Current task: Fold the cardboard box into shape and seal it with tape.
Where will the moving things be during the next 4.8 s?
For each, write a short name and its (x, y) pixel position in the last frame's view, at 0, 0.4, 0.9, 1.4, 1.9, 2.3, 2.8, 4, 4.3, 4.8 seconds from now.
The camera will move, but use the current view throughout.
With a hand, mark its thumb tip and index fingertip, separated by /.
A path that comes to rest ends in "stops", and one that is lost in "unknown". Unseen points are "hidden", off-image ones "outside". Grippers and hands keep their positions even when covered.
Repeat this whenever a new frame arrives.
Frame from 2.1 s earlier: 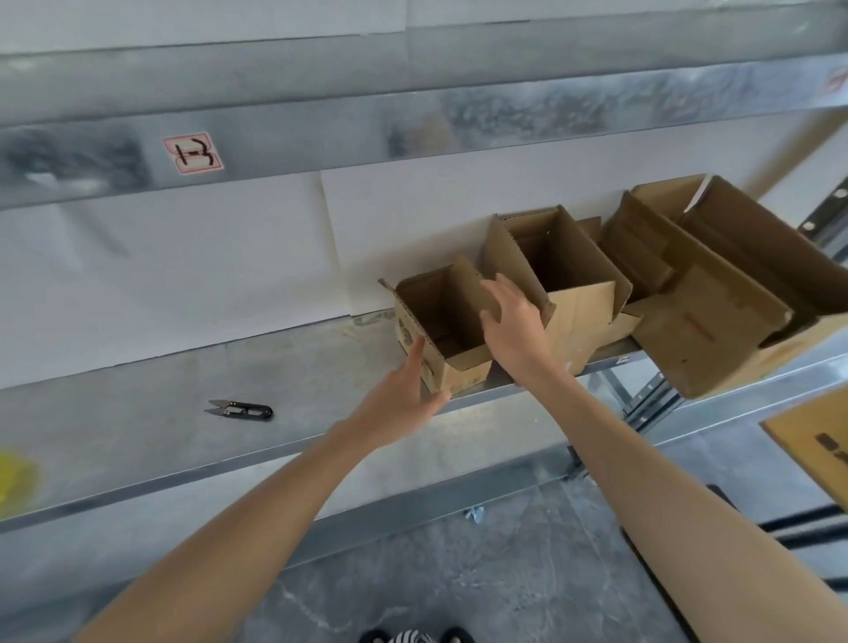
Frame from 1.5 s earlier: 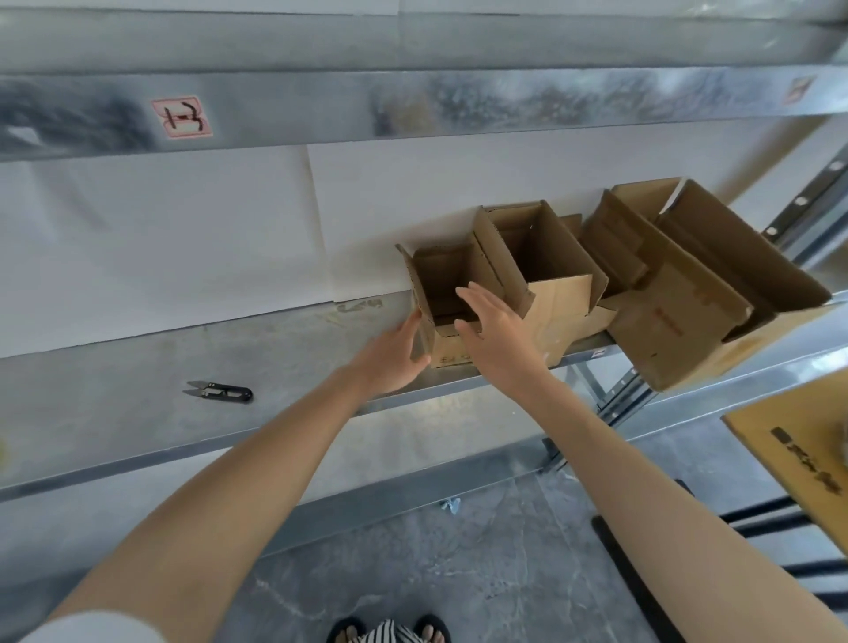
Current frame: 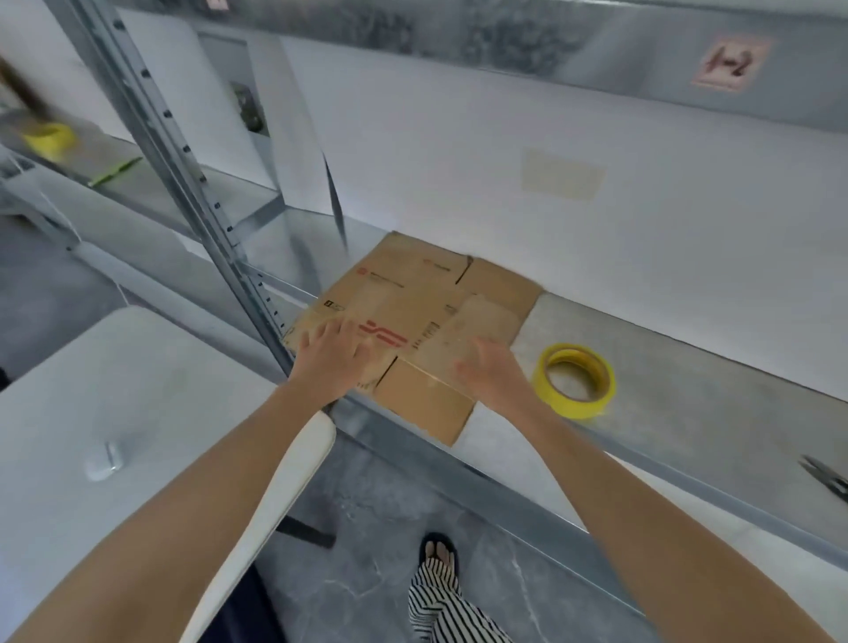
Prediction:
cardboard box with red print: (417, 329) (415, 327) (408, 339) (382, 347) (635, 429) outside outside outside outside outside
left hand: (364, 338)/(357, 330) (366, 298)/(350, 282) (370, 293)/(355, 273) (331, 288)/(313, 283) (550, 361)/(497, 325) (761, 412)/(685, 363) outside/(838, 292) (840, 323)/(847, 268) (844, 318)/(826, 285) (830, 321)/(816, 287)
right hand: (459, 360)/(468, 338) (454, 327)/(477, 307) (467, 333)/(508, 328) (443, 333)/(499, 306) (736, 449)/(828, 361) outside outside outside outside outside

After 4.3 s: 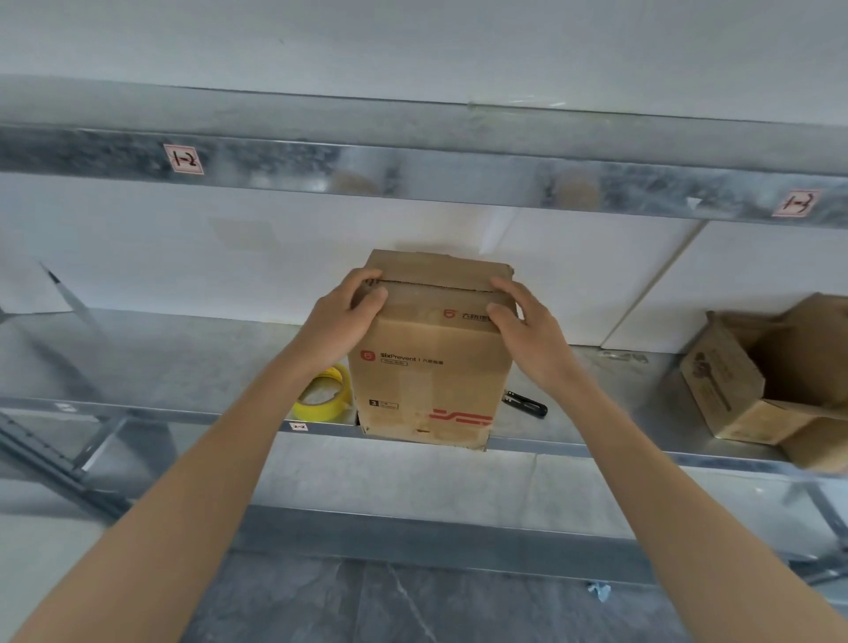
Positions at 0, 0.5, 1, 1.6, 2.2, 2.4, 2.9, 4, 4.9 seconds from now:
cardboard box with red print: (429, 351) (427, 350) (428, 352) (427, 347) (425, 355) (424, 356) (422, 350) (398, 368) (387, 369)
yellow tape roll: (322, 395) (322, 395) (322, 395) (309, 369) (383, 264) (387, 268) (405, 271) (383, 282) (392, 291)
left hand: (381, 284)/(383, 267) (375, 288)/(377, 270) (332, 289)/(332, 274) (325, 372)/(320, 390) (397, 295)/(399, 274) (402, 289)/(398, 290) (403, 284)/(386, 279) (391, 293)/(363, 282) (370, 289)/(358, 299)
right hand: (491, 302)/(488, 275) (486, 298)/(480, 275) (417, 291)/(422, 275) (417, 290)/(420, 270) (424, 297)/(406, 258) (416, 278)/(418, 266) (455, 257)/(454, 268) (455, 290)/(458, 310) (471, 309)/(482, 309)

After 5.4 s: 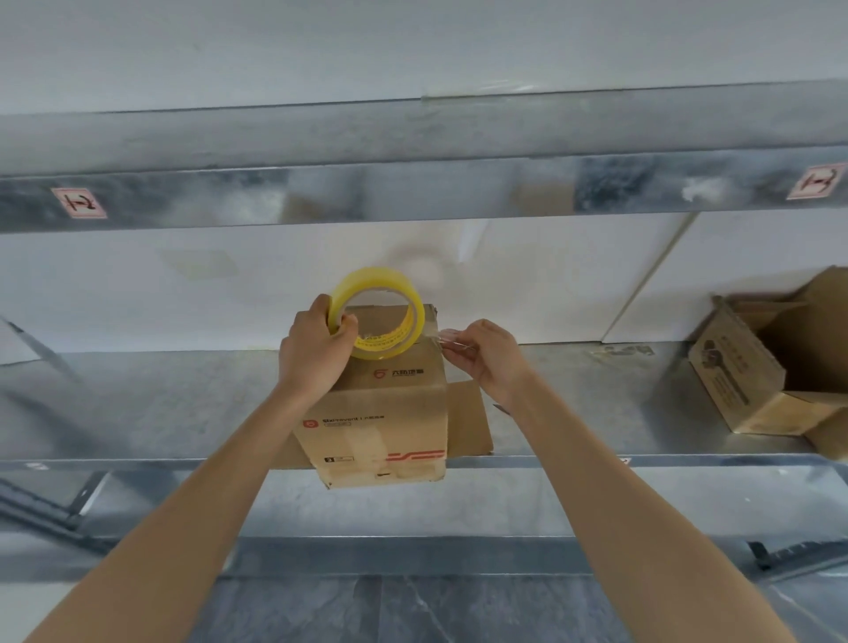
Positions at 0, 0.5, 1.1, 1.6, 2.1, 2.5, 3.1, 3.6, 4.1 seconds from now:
cardboard box with red print: (376, 398) (377, 399) (375, 398) (381, 400) (368, 401) (369, 396) (363, 394) (364, 395) (348, 390)
yellow tape roll: (378, 313) (383, 313) (383, 313) (383, 311) (307, 321) (311, 318) (256, 322) (242, 375) (261, 382)
left hand: (347, 312)/(341, 321) (354, 309)/(350, 327) (355, 312)/(352, 331) (371, 316)/(361, 333) (281, 309)/(296, 312) (279, 303)/(290, 295) (230, 309)/(229, 311) (215, 361)/(216, 362) (249, 375)/(241, 372)
right hand: (457, 338)/(469, 335) (457, 343)/(465, 342) (438, 365)/(435, 375) (398, 342)/(401, 310) (388, 356)/(412, 300) (354, 347)/(379, 283) (338, 357)/(374, 299) (338, 359)/(374, 300) (252, 407)/(310, 341)

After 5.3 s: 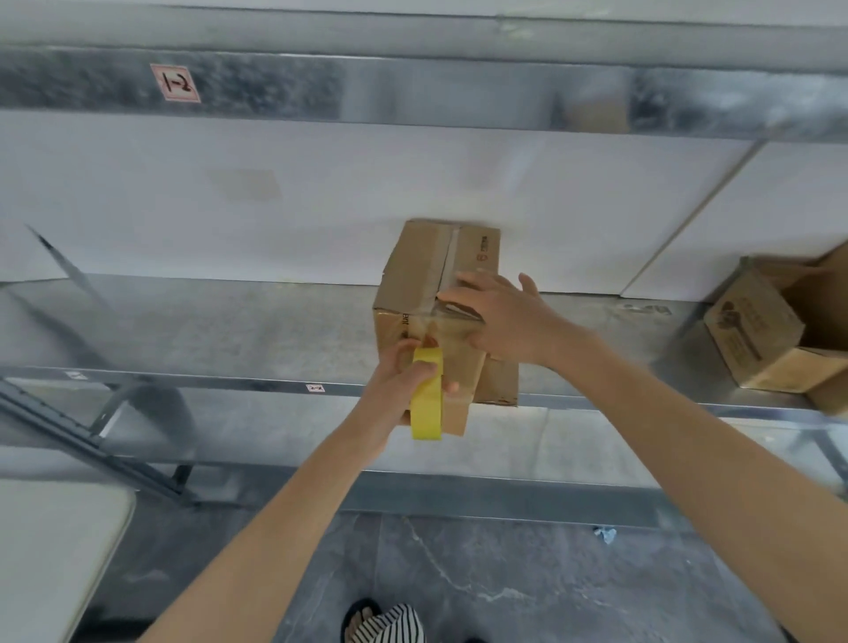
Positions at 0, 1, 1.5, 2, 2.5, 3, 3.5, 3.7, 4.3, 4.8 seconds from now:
cardboard box with red print: (437, 312) (458, 311) stops
yellow tape roll: (427, 392) (471, 400) (469, 405) (472, 403) (473, 403) (474, 406) (466, 411) (461, 413) (441, 418) (453, 368)
black thread snips: hidden hidden (544, 354) (566, 328) (518, 348) (532, 345) (542, 359) (546, 361) (564, 368) (587, 377)
left hand: (434, 365)/(434, 345) (467, 353)/(474, 356) (466, 357)/(473, 361) (467, 357)/(472, 363) (467, 365)/(475, 367) (468, 366)/(477, 367) (464, 370)/(470, 377) (457, 369)/(464, 377) (444, 371)/(456, 371) (473, 368)/(461, 325)
right hand: (476, 330)/(437, 289) (520, 349)/(535, 301) (547, 356)/(557, 352) (564, 331)/(558, 333) (502, 350)/(499, 363) (517, 349)/(510, 356) (545, 359)/(546, 340) (524, 283)/(526, 260) (457, 347)/(458, 284) (471, 339)/(473, 349)

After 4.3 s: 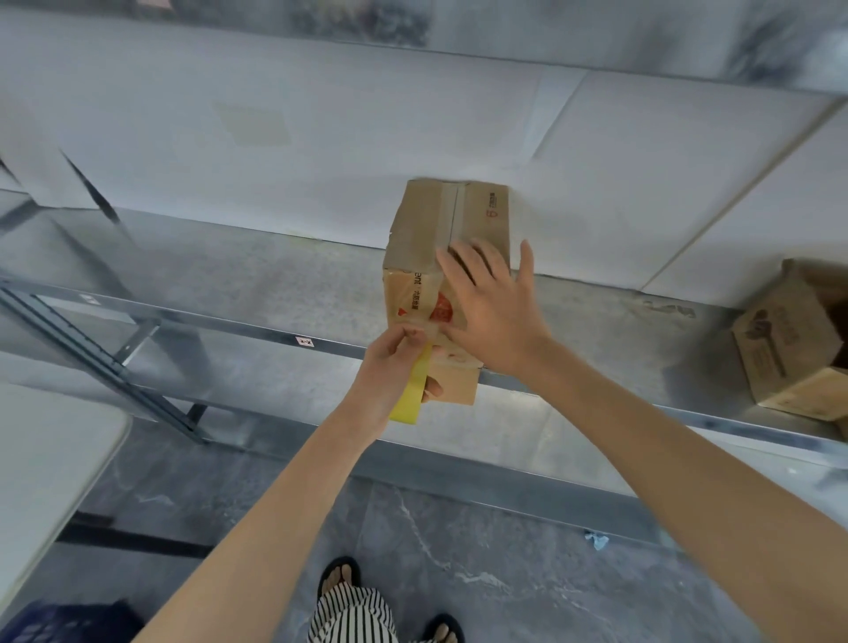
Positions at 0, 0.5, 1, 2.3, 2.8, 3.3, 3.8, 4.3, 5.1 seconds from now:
cardboard box with red print: (444, 276) (449, 281) (449, 281) (449, 281) (449, 281) (449, 281) (451, 288) (438, 285) (416, 274)
yellow tape roll: (411, 384) (425, 333) (375, 330) (360, 279) (369, 287) (379, 292) (361, 310) (342, 313) (329, 323)
black thread snips: (555, 354) (570, 362) (570, 362) (570, 362) (570, 362) (597, 291) (414, 224) (383, 216) (334, 310)
left hand: (421, 337)/(434, 339) (444, 334)/(439, 288) (378, 301)/(353, 338) (372, 257)/(344, 272) (383, 266)/(348, 296) (381, 267)/(361, 295) (384, 296)/(374, 299) (369, 290)/(382, 289) (363, 290)/(365, 301)
right hand: (442, 316)/(449, 249) (448, 305)/(448, 316) (522, 245)/(518, 252) (527, 288)/(520, 292) (518, 328)/(520, 329) (592, 299)/(597, 312) (427, 238)/(445, 236) (424, 244)/(450, 226) (380, 311)/(373, 343)

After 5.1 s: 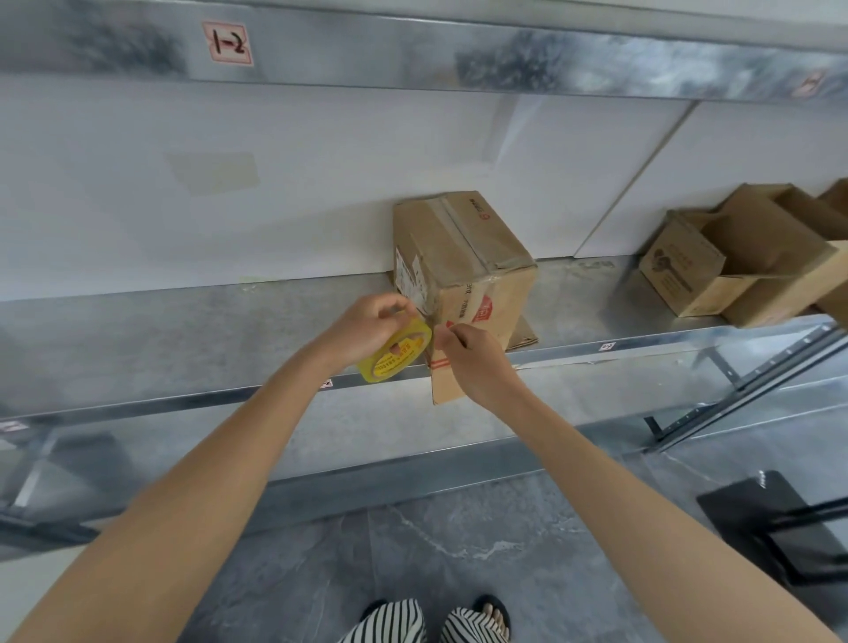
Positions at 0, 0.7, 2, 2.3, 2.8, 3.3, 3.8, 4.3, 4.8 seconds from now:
cardboard box with red print: (464, 281) (459, 285) (478, 277) (479, 277) (481, 275) (481, 276) (484, 272) (476, 277) (467, 281)
yellow tape roll: (395, 349) (394, 333) (309, 342) stops
black thread snips: (444, 329) (438, 254) (554, 218) (555, 250) (539, 298) (585, 297) (585, 297) (585, 297) hidden
left hand: (413, 309)/(422, 318) (409, 308)/(419, 310) (454, 239)/(452, 223) (491, 280)/(462, 258) (493, 292)/(459, 249) (456, 249)/(438, 248) (473, 254)/(454, 245) (432, 267)/(422, 242) (402, 219)/(420, 221)
right hand: (439, 323)/(437, 355) (431, 269)/(447, 259) (556, 219)/(550, 233) (553, 252)/(550, 267) (538, 303)/(540, 299) (498, 244)/(470, 242) (498, 250)/(486, 233) (515, 243)/(499, 229) (445, 240)/(474, 218)

